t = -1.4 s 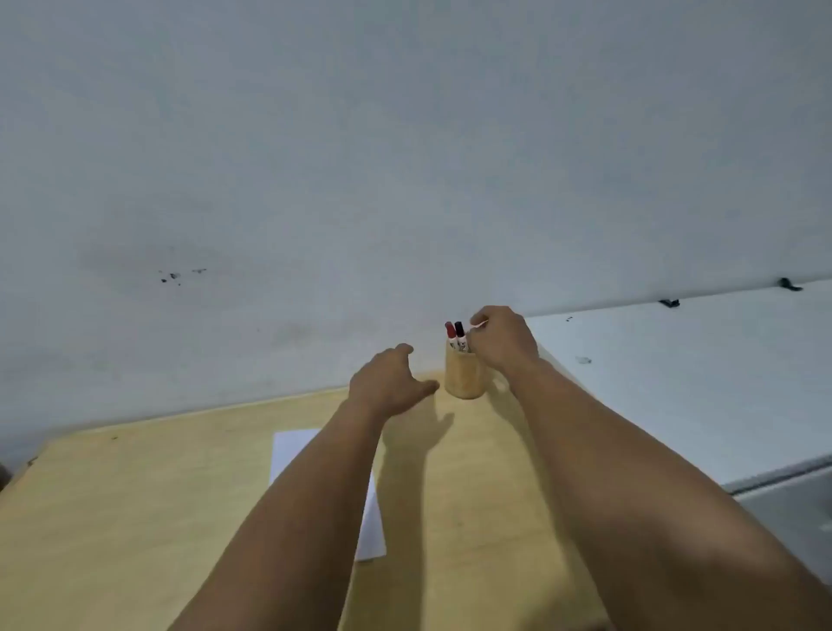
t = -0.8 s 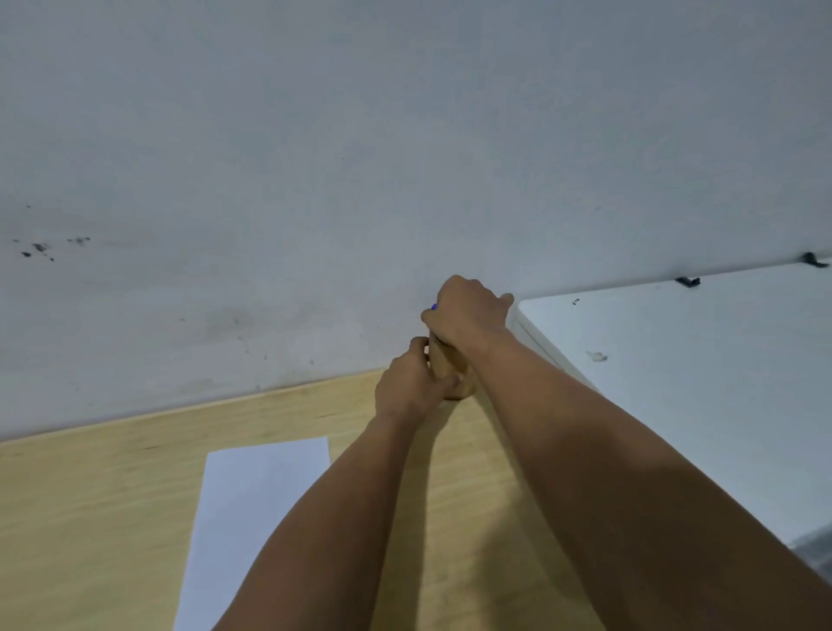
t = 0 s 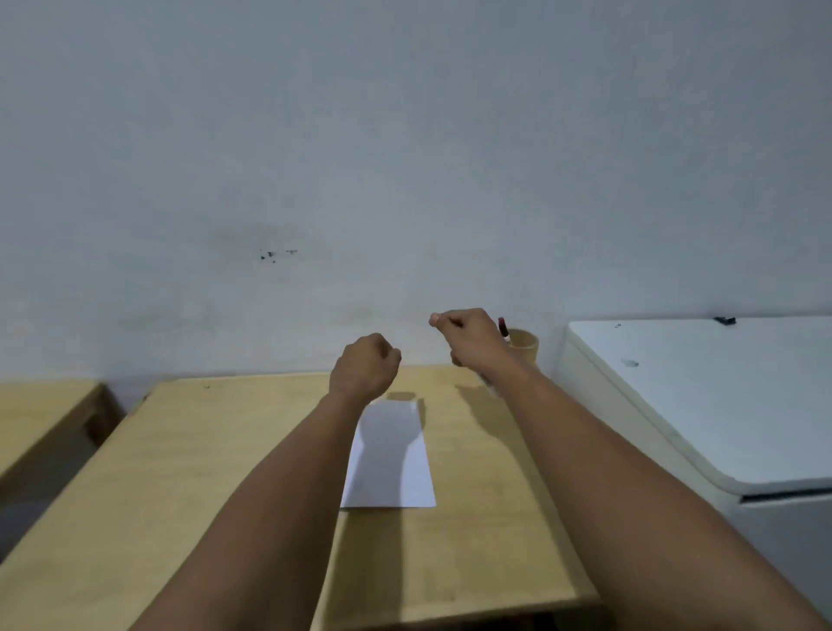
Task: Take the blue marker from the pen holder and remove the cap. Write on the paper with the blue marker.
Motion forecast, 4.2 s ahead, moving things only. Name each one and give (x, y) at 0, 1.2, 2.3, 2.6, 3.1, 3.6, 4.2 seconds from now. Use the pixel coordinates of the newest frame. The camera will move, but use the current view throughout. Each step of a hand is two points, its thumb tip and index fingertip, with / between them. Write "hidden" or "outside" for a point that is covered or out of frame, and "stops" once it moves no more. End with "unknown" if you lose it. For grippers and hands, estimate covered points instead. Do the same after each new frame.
blue marker with white barrel: hidden (387, 377) (366, 371) (355, 390) (358, 392) (354, 392) (348, 393)
left hand: (396, 351)/(391, 360) (305, 402)/(290, 403) (346, 498)/(336, 431) (346, 498)/(336, 431) (345, 501)/(328, 429) (341, 513)/(324, 427) (341, 512)/(310, 429)
right hand: (436, 316)/(440, 340) (383, 360)/(389, 355) (350, 360)/(345, 373) (339, 383)/(333, 389) (343, 391)/(350, 407) (340, 392)/(343, 406) (336, 399)/(339, 412)

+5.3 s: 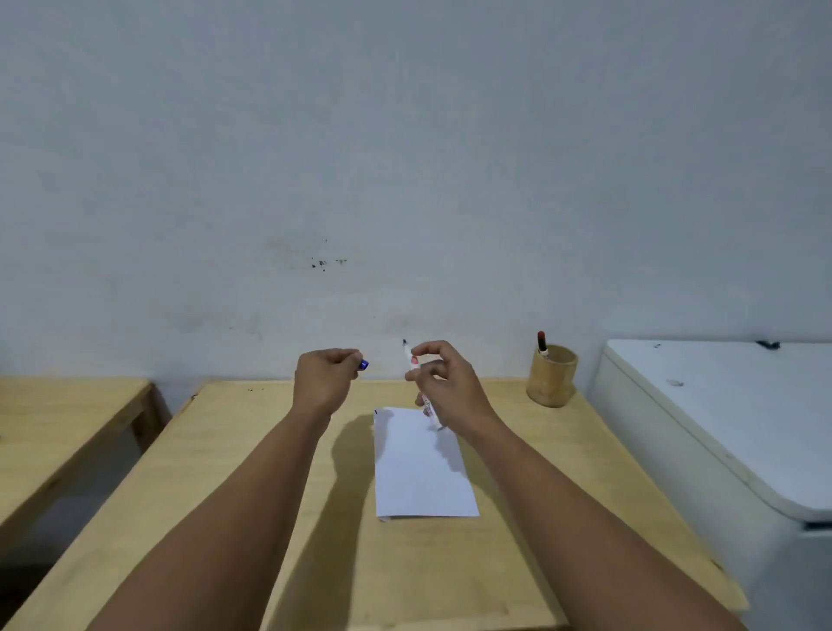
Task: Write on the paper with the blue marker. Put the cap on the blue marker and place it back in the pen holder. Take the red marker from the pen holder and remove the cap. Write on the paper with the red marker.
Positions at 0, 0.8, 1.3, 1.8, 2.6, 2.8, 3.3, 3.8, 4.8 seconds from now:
blue marker with white barrel: (421, 384) (447, 381) (570, 319) (543, 359) stops
blue marker cap: (363, 366) (424, 364) (570, 283) (541, 331) (540, 342) stops
red marker with white barrel: hidden hidden hidden hidden (567, 312) (523, 361) (360, 383) (440, 383) (423, 385)
red marker cap: (541, 336) (541, 336) (541, 336) (541, 336) (501, 330) (489, 329) hidden hidden (338, 421)
left hand: (356, 359)/(364, 362) (417, 360)/(430, 367) (528, 364)/(502, 336) (570, 374)/(541, 360) (511, 347)/(516, 334) (453, 330)/(458, 329) (347, 352)/(335, 388) (356, 410)/(337, 415) (396, 495)/(391, 445)
right hand: (415, 373)/(412, 359) (439, 375)/(433, 372) (571, 306)/(571, 298) (554, 327)/(552, 323) (567, 261)/(554, 265) (496, 336)/(485, 334) (359, 391)/(359, 396) (432, 370)/(429, 364) (398, 371)/(394, 389)

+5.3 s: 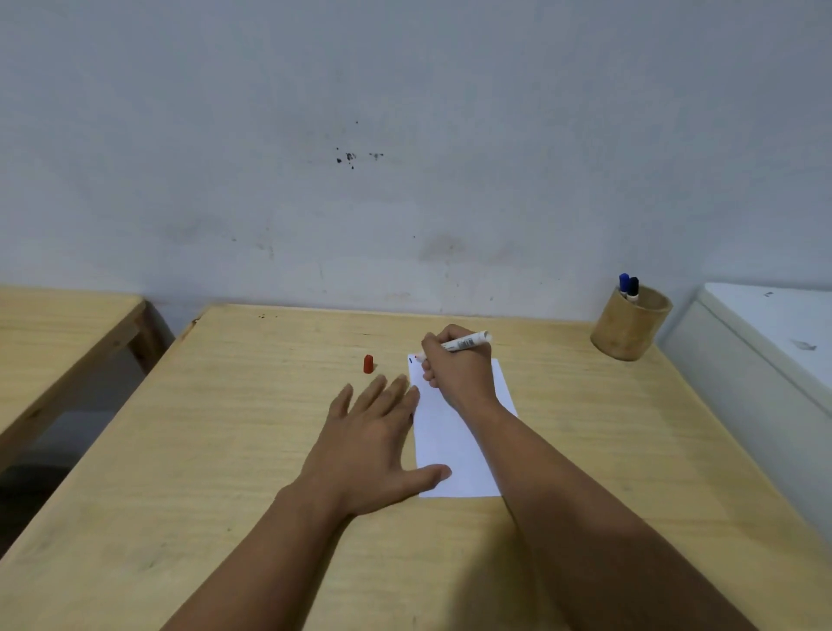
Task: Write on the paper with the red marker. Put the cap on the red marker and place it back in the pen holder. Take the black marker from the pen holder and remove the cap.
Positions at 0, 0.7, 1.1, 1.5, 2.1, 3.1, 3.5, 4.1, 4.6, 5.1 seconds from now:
red marker with white barrel: (455, 346) (450, 347) (445, 345) (458, 340) (489, 324) (517, 343) (605, 317) (642, 292) stops
red marker cap: (368, 363) (368, 363) (368, 363) (368, 363) hidden (498, 319) (596, 291) (649, 260) (651, 271) (646, 272)
black marker with white barrel: (632, 298) (632, 298) (632, 298) (632, 298) (632, 298) (632, 298) (632, 298) (632, 298) (646, 285) (663, 271)
black marker cap: (633, 286) (633, 286) (633, 286) (633, 286) (633, 286) (633, 286) (633, 286) (633, 286) (633, 286) (691, 229)
left hand: (445, 463)/(419, 383) (446, 484)/(400, 388) (446, 485)/(400, 388) (426, 419)/(394, 383) (375, 373)/(382, 366) (495, 310)/(500, 304) (591, 317)/(582, 289) (653, 338)/(616, 293) (652, 330)/(626, 307) (641, 342)/(602, 286)
right hand: (430, 342)/(435, 361) (424, 347)/(430, 362) (421, 351)/(428, 366) (424, 330)/(438, 350) (489, 326)/(475, 299) (516, 344)/(523, 327) (610, 320)/(602, 307) (653, 275)/(652, 268) (641, 284)/(638, 291) (682, 233)/(673, 247)

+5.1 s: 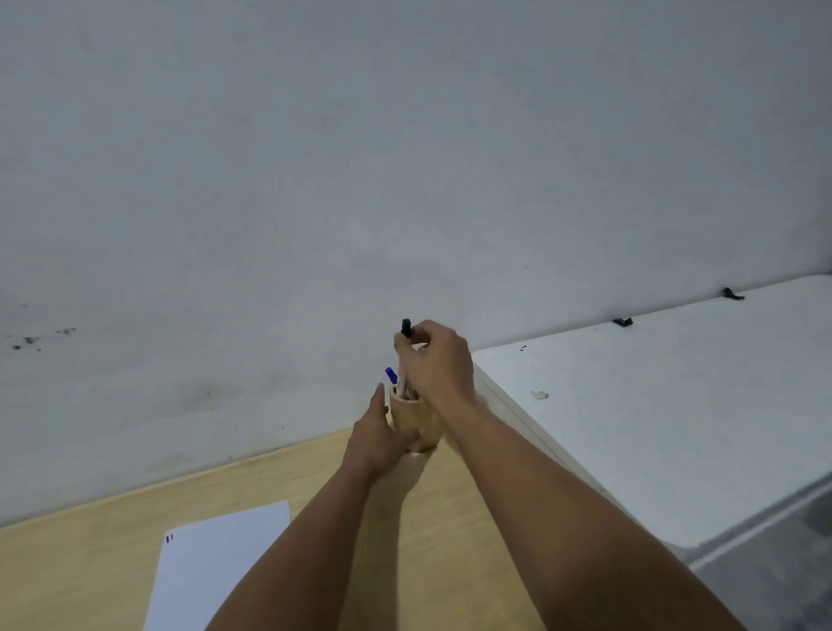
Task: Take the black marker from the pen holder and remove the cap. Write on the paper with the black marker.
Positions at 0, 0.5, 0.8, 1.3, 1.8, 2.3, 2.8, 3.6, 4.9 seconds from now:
black marker with white barrel: (403, 367) (260, 470) (122, 521) (241, 492) (253, 445) (213, 494) (225, 514) (219, 515) (214, 490)
black marker cap: (406, 328) (217, 462) (77, 528) (64, 556) (52, 581) (41, 603) stops
left hand: (419, 434)/(379, 385) (196, 418)/(227, 470) (79, 481)/(76, 558) (81, 565)/(59, 577) (81, 571)/(75, 550) outside/(148, 602) outside/(144, 602) outside/(137, 599) (60, 594)/(70, 551)
right hand: (401, 332)/(403, 344) (236, 475)/(242, 483) (87, 543)/(97, 549) (230, 484)/(229, 481) (232, 480)/(221, 454) (173, 500)/(166, 502) (175, 510)/(182, 535) (178, 528)/(190, 547) (136, 497)/(178, 515)

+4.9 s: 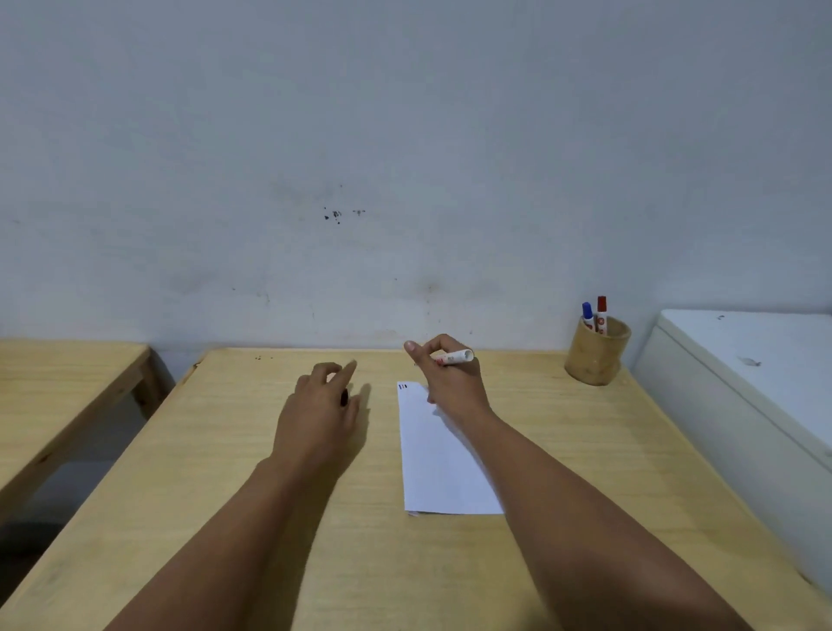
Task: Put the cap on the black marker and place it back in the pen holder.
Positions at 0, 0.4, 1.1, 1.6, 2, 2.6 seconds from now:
black marker with white barrel: (452, 358) (456, 367) (469, 350) (502, 358) (594, 331) (609, 316)
black marker cap: (345, 397) (369, 374) (426, 321) (471, 335) (588, 306) (617, 296)
left hand: (358, 393)/(354, 370) (356, 401)/(363, 392) (415, 310)/(422, 308) (464, 322)/(470, 322) (550, 334)/(550, 312) (606, 349)/(585, 324)
right hand: (406, 345)/(425, 368) (473, 358)/(451, 339) (464, 358)/(464, 344) (490, 362)/(493, 353) (584, 340)/(581, 334) (607, 317)/(606, 303)

